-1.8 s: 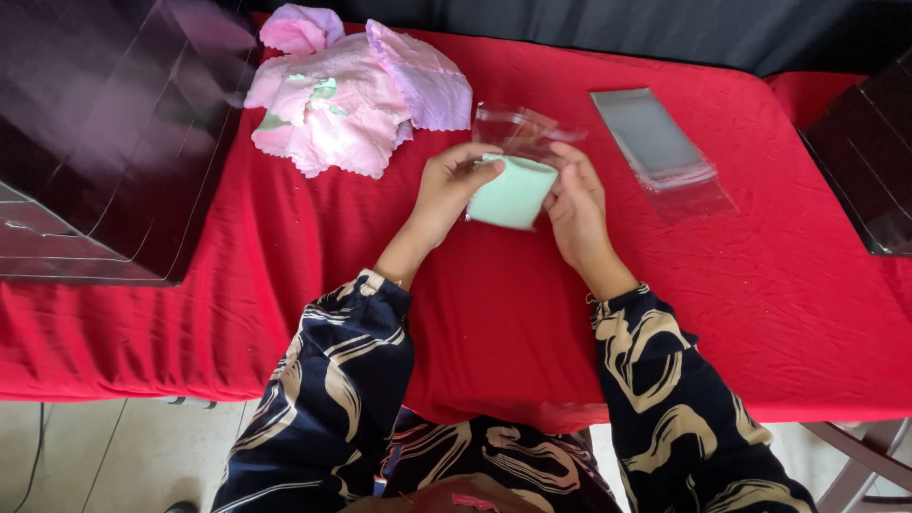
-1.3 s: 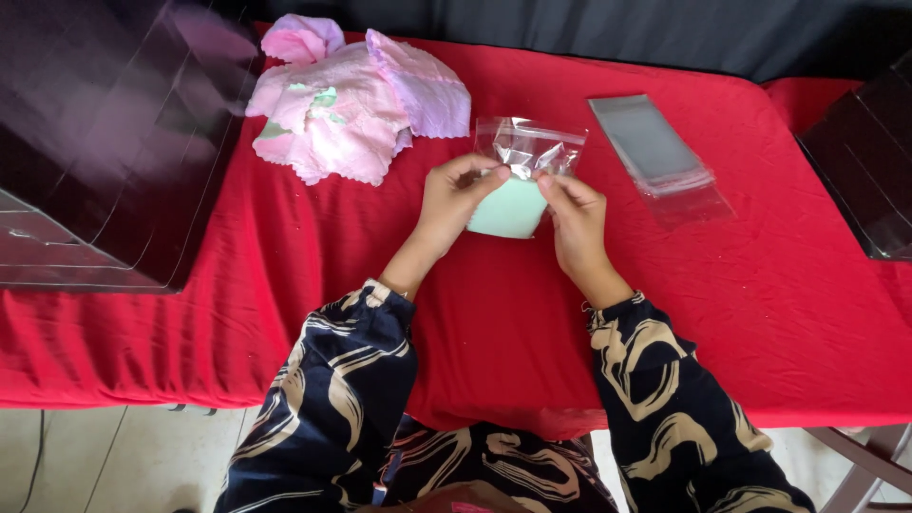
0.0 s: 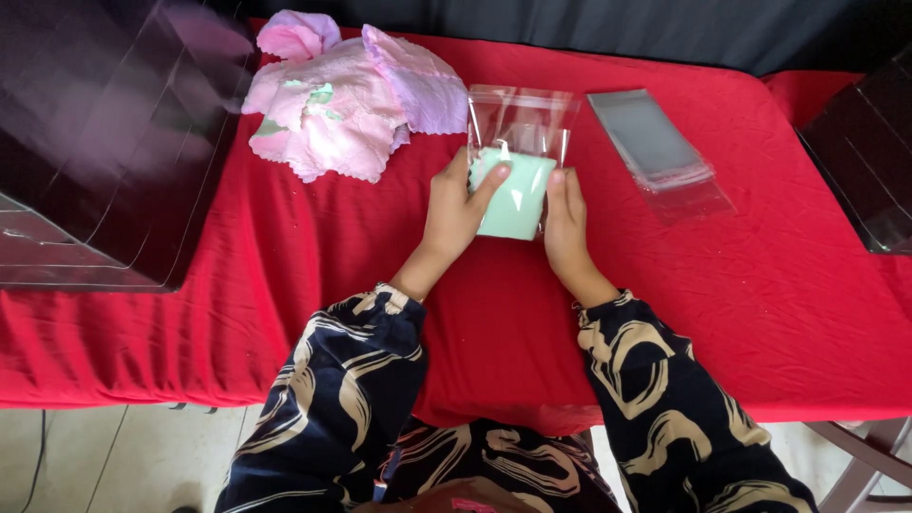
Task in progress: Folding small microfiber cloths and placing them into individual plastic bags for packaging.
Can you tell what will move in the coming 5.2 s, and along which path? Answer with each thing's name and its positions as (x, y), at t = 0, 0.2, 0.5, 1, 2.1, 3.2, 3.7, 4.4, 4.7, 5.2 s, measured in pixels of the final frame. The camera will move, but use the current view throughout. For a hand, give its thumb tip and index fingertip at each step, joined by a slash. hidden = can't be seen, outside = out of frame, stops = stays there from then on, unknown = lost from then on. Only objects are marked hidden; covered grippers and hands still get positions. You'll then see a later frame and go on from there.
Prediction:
mint green cloth in clear plastic bag: (514, 178) (515, 177) (521, 175) (420, 57) hidden hidden hidden hidden hidden hidden
lilac and pink microfiber cloth: (423, 86) (423, 86) (423, 86) (423, 86) (423, 86) (555, 68) (496, 116) (489, 211) stops
left hand: (504, 168)/(486, 170) (499, 164)/(487, 170) (501, 165)/(493, 162) (397, 89)/(377, 72) outside outside (427, 113)/(416, 74) (392, 231)/(401, 187) (428, 198)/(418, 177) (454, 210)/(459, 183)
right hand: (562, 172)/(546, 173) (567, 174)/(554, 191) (575, 173)/(563, 188) (581, 176)/(560, 181) (564, 181)/(545, 187) (514, 191)/(536, 175) (566, 172)/(565, 173) (561, 244)/(564, 190) (538, 195)/(549, 161) (521, 205)/(531, 181)

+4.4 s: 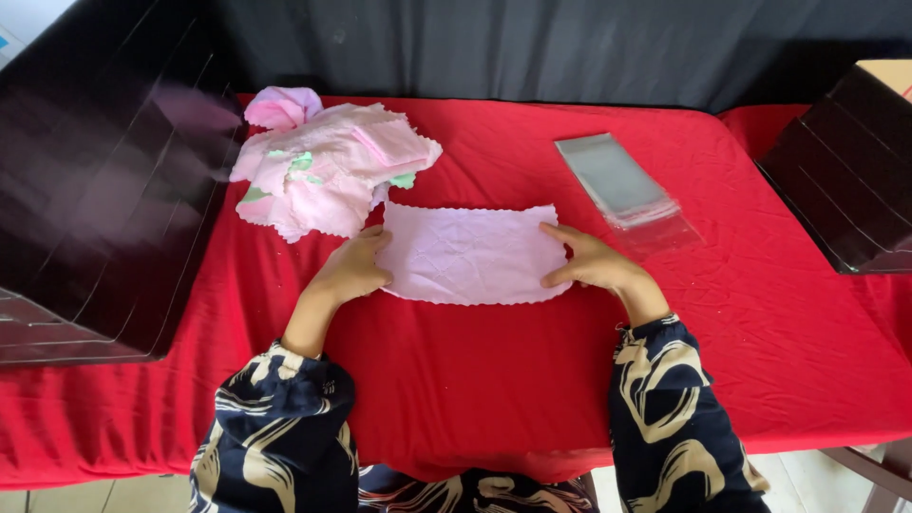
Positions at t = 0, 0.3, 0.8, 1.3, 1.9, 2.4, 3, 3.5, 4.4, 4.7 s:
lilac and pink microfiber cloth: (472, 255) (471, 259) (472, 258) (472, 258) (472, 258) (472, 258) (472, 258) (476, 259) (469, 235) (472, 249)
left hand: (380, 280)/(388, 237) (412, 247)/(402, 228) (439, 256)/(443, 229) (446, 262)/(443, 255) (428, 238)/(425, 214) (444, 252)/(444, 225) (411, 233)/(408, 209) (401, 231)/(393, 224) (382, 271)/(388, 265) (382, 286)/(390, 279)
right hand: (544, 282)/(543, 230) (517, 237)/(525, 205) (503, 247)/(511, 223) (501, 241)/(510, 206) (516, 233)/(524, 209) (498, 243)/(506, 210) (516, 233)/(522, 211) (548, 230)/(554, 223) (562, 280)/(561, 260) (573, 297)/(572, 281)

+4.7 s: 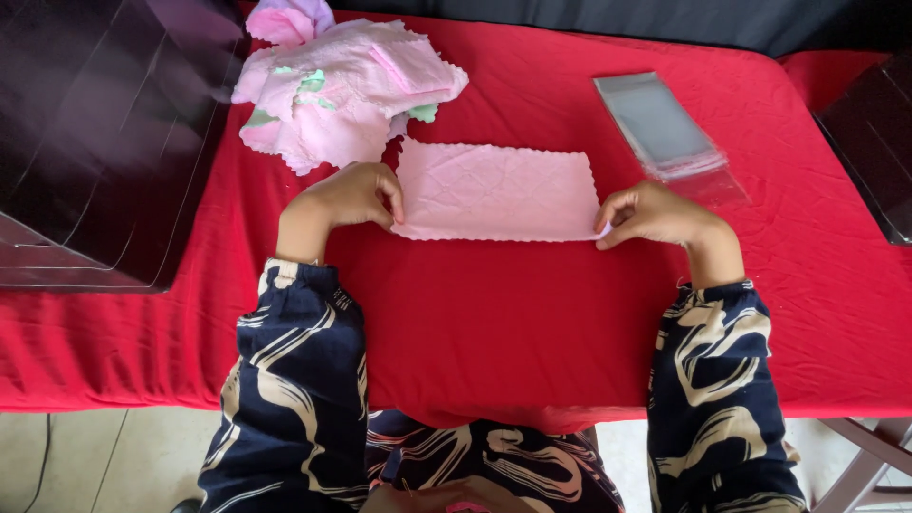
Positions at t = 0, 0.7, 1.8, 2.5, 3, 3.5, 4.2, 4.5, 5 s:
lilac and pink microfiber cloth: (496, 192) (498, 202) (498, 202) (498, 202) (498, 202) (498, 202) (519, 203) stops
left hand: (397, 228)/(405, 221) (496, 206)/(498, 175) (465, 190)/(466, 159) (488, 208)/(491, 177) (416, 174)/(398, 149) (420, 178)/(394, 175) (485, 188)/(481, 168) (477, 190)/(480, 170) (494, 201)/(478, 171)
right hand: (599, 250)/(600, 233) (503, 201)/(502, 169) (530, 187)/(537, 162) (503, 206)/(502, 176) (568, 179)/(578, 156) (593, 177)/(604, 160) (520, 173)/(517, 149) (499, 209)/(510, 164) (503, 227)/(512, 169)

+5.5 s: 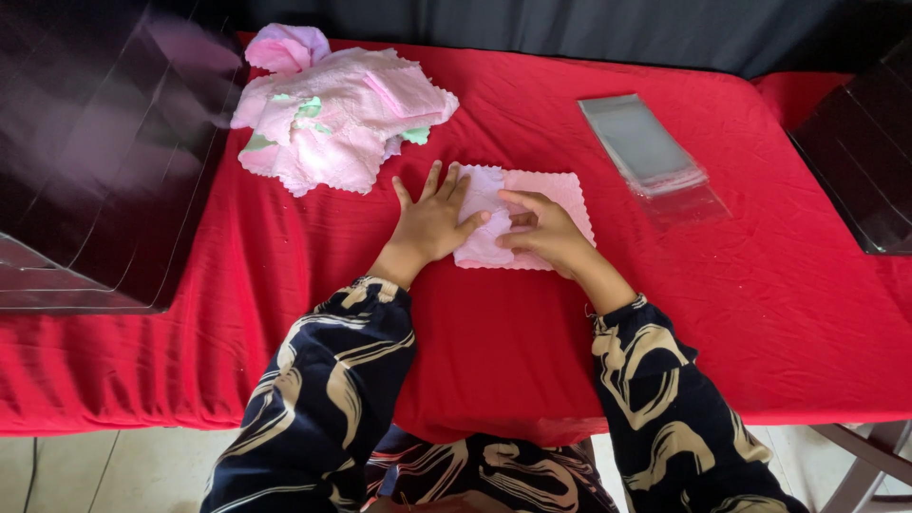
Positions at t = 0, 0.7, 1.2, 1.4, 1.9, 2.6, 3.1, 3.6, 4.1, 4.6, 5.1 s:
left hand: (485, 214)/(467, 179) (488, 219)/(470, 186) (486, 230)/(469, 185) (491, 252)/(471, 201) (487, 213)/(468, 178) (491, 265)/(469, 190) (490, 270)/(471, 192) (497, 228)/(472, 179) (498, 235)/(489, 200) stops
right hand: (496, 246)/(499, 195) (505, 244)/(509, 193) (506, 247)/(509, 198) (505, 248)/(507, 200) (506, 250)/(504, 204) (481, 226)/(486, 191) (542, 199)/(557, 175) (489, 234)/(497, 201) (506, 230)/(503, 198) (573, 211)/(605, 204) (564, 225)/(578, 216)

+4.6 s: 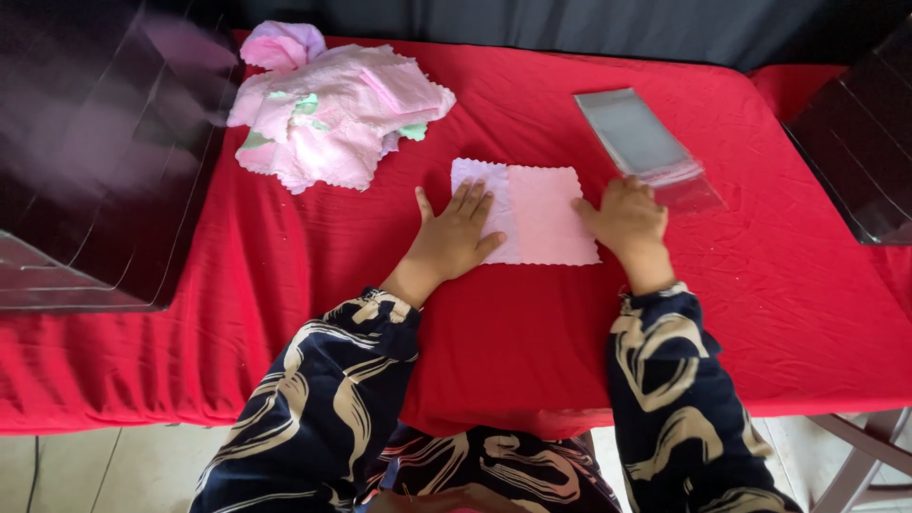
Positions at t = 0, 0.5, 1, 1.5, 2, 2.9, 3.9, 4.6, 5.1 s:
lilac and pink microfiber cloth: (523, 212) (520, 213) (495, 212) (492, 204) (488, 209) (486, 211) (486, 211) (488, 211) (487, 198)
left hand: (501, 234)/(491, 198) (501, 234)/(492, 198) (509, 200)/(517, 183) (483, 186)/(488, 180) (465, 173)/(470, 174) (479, 213)/(461, 173) (493, 266)/(467, 187) (455, 262)/(470, 234) (463, 210)/(466, 201)
right hand: (572, 205)/(604, 198) (563, 220)/(577, 210) (517, 219)/(513, 204) (488, 248)/(483, 238) (483, 259)/(479, 249) (493, 228)/(484, 202) (498, 236)/(512, 200) (512, 221)/(496, 217) (511, 235)/(500, 208)

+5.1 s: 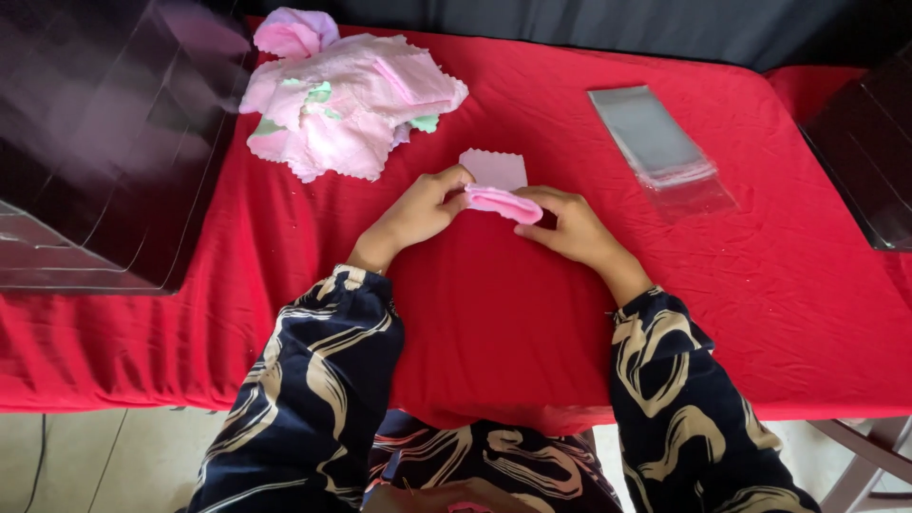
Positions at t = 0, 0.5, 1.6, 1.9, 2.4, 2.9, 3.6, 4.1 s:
lilac and pink microfiber cloth: (497, 192) (505, 195) (501, 193) (499, 191) (497, 186) (497, 186) (500, 190) (505, 210)
left hand: (473, 204)/(476, 195) (478, 204)/(484, 171) (477, 202)/(479, 172) (475, 202)/(477, 171) (496, 215)/(499, 183) (488, 205)/(480, 171) (478, 194)/(467, 171) (461, 198)/(486, 202)
right hand: (520, 230)/(510, 203) (530, 199)/(537, 211) (523, 206)/(515, 180) (521, 205)/(520, 180) (505, 215)/(502, 172) (502, 207)/(512, 177) (517, 194)/(533, 175) (553, 207)/(528, 208)

